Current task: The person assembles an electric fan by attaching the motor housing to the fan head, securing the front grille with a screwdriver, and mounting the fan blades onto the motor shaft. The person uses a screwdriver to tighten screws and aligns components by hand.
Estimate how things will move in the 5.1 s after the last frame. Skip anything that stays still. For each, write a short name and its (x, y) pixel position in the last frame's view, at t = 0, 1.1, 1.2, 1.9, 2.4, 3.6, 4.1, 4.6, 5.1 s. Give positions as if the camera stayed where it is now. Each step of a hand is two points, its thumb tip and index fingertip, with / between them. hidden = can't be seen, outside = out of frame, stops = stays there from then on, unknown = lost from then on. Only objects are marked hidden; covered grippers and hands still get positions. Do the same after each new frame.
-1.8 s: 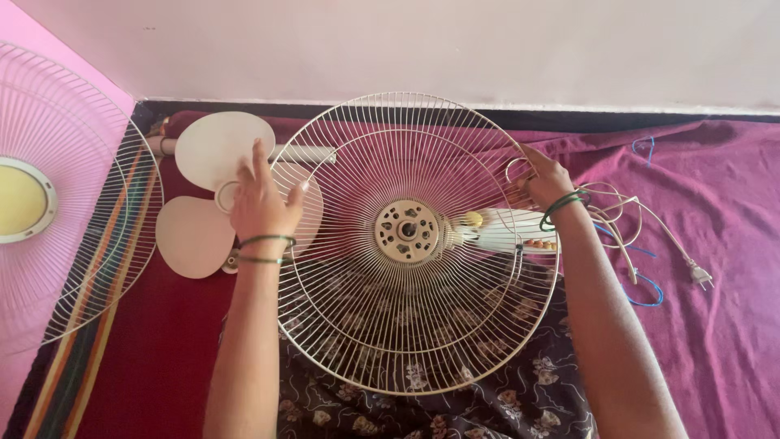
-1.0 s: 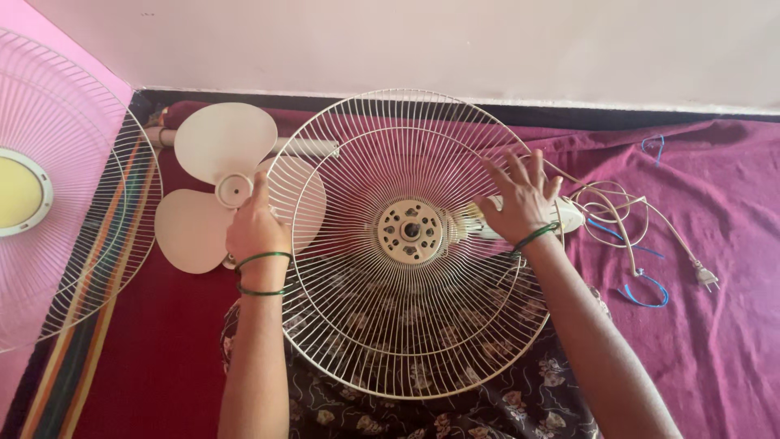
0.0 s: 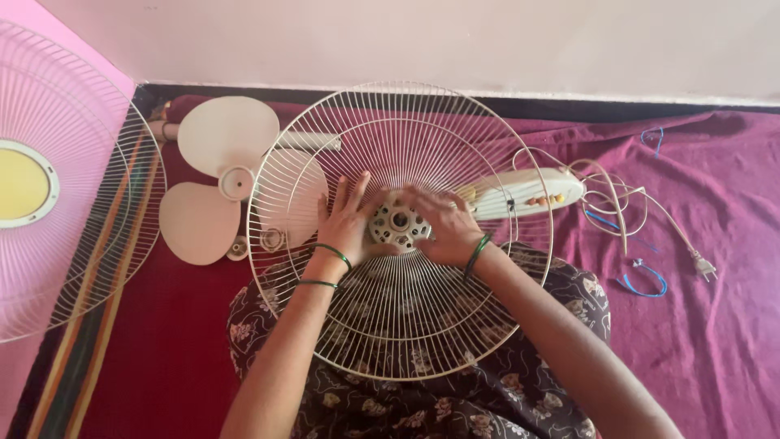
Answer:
white fan motor body with control panel and cord: (506, 195) (505, 184) (507, 185) (496, 190) (504, 182) (494, 185) (497, 184) (490, 185) (489, 186)
green-handled screwdriver: hidden hidden hidden (617, 234) (408, 195) (395, 199) (397, 200) (380, 219) (382, 220)
right hand: (415, 249)/(402, 194) (613, 297)/(622, 269) (590, 316)/(606, 286) (619, 246)/(618, 233) (425, 196)/(406, 191) (410, 203)/(402, 199) (392, 202)/(408, 196) (395, 218)/(384, 220) (397, 220)/(383, 221)

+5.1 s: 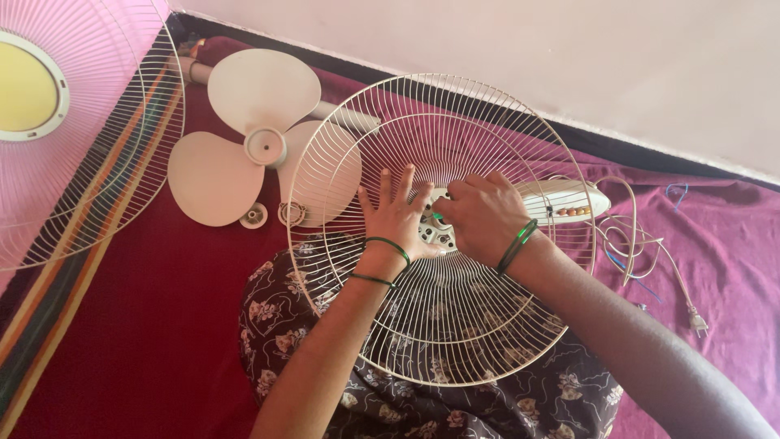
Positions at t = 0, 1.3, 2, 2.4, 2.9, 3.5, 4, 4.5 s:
green-handled screwdriver: (440, 216) (456, 216) (464, 237) (462, 239) (464, 233) (631, 338) hidden hidden
left hand: (444, 261)/(427, 183) (445, 261)/(432, 183) (444, 263)/(431, 184) (445, 264)/(431, 184) (445, 263)/(430, 184) (442, 263)/(430, 184) (436, 265)/(424, 192) (351, 183)/(357, 163)
right hand: (457, 220)/(441, 217) (450, 214)/(457, 210) (462, 242)/(463, 235) (459, 244)/(463, 239) (456, 220)/(472, 226) (655, 339)/(638, 322) (622, 271)/(625, 243) (437, 233)/(449, 188)

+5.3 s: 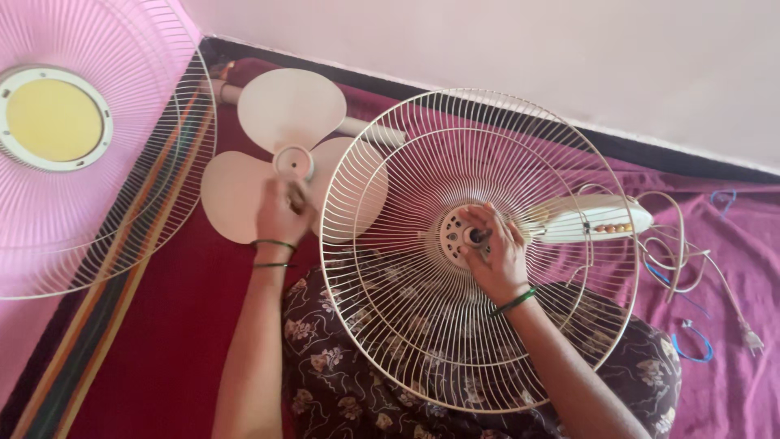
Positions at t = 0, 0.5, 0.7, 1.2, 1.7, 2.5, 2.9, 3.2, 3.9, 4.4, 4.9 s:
cream plastic grille lock nut: (296, 199) (494, 230) (484, 233) (473, 235) (468, 235) stops
left hand: (310, 205)/(296, 189) (513, 246)/(498, 212) (499, 254)/(483, 223) (479, 258)/(478, 222) (471, 255)/(470, 223) (459, 249)/(465, 221) (456, 252)/(464, 225) (452, 254)/(459, 229) (468, 267)/(464, 222) (438, 240)/(455, 214) (430, 225)/(442, 204)
right hand: (463, 249)/(471, 208) (458, 246)/(474, 213) (464, 256)/(469, 218) (489, 246)/(489, 215) (472, 260)/(483, 210) (466, 258)/(485, 219) (467, 255)/(488, 225) (471, 259)/(483, 222) (474, 250)/(485, 228) (505, 259)/(493, 239) (505, 260)/(484, 245)

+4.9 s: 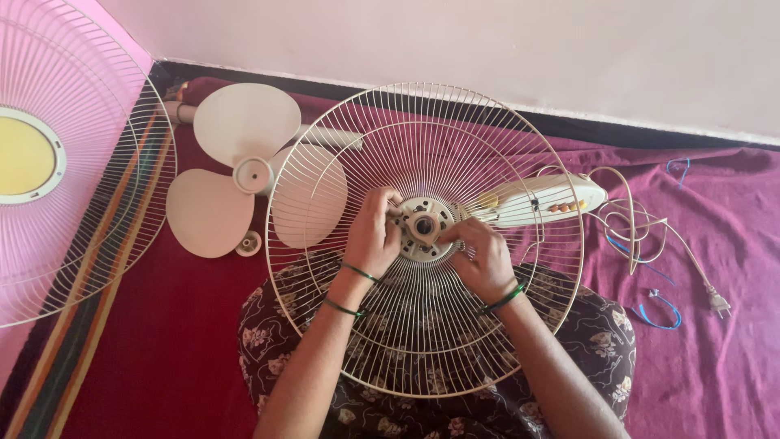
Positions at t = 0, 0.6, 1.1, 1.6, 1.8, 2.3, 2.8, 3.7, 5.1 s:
left hand: (390, 222)/(398, 201) (414, 250)/(410, 197) (409, 248)/(411, 201) (417, 251)/(413, 200) (435, 257)/(417, 202) (410, 247)/(409, 205) (409, 226)/(409, 202) (413, 244)/(418, 216) (414, 240)/(427, 211)
right hand: (464, 248)/(442, 236) (471, 236)/(451, 218) (467, 232)/(452, 229) (471, 233)/(452, 216) (464, 236)/(445, 220) (460, 235)/(452, 231) (441, 262)/(432, 265) (432, 251)/(447, 227) (434, 259)/(425, 256)

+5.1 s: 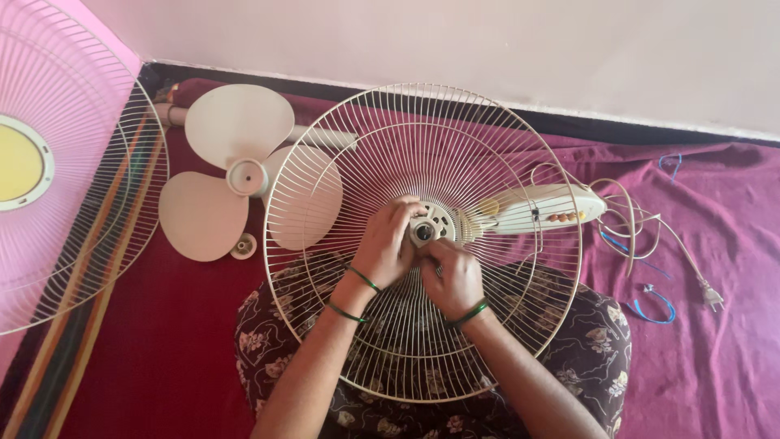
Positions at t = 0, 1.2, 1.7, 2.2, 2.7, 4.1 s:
left hand: (409, 238)/(422, 209) (416, 248)/(409, 212) (399, 235)/(401, 212) (395, 230)/(399, 208) (393, 234)/(400, 208) (402, 244)/(414, 215)
right hand: (429, 257)/(420, 254) (446, 249)/(440, 230) (424, 275)/(433, 239) (439, 253)/(448, 207) (425, 252)/(429, 212) (429, 257)/(437, 252)

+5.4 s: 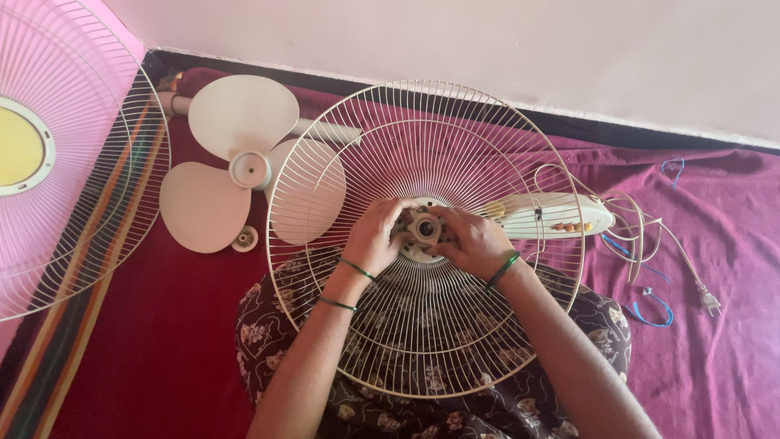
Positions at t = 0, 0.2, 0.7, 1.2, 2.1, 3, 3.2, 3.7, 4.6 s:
left hand: (409, 237)/(415, 205) (403, 233)/(415, 205) (408, 238)/(416, 206) (418, 253)/(418, 207) (412, 245)/(421, 212) (410, 240)/(424, 204) stops
right hand: (430, 253)/(431, 208) (425, 250)/(442, 217) (424, 248)/(444, 221) (422, 244)/(447, 226) (446, 236)/(451, 234) (446, 243)/(450, 229) (449, 234)/(440, 203) (441, 215)/(441, 217) (453, 239)/(449, 229)

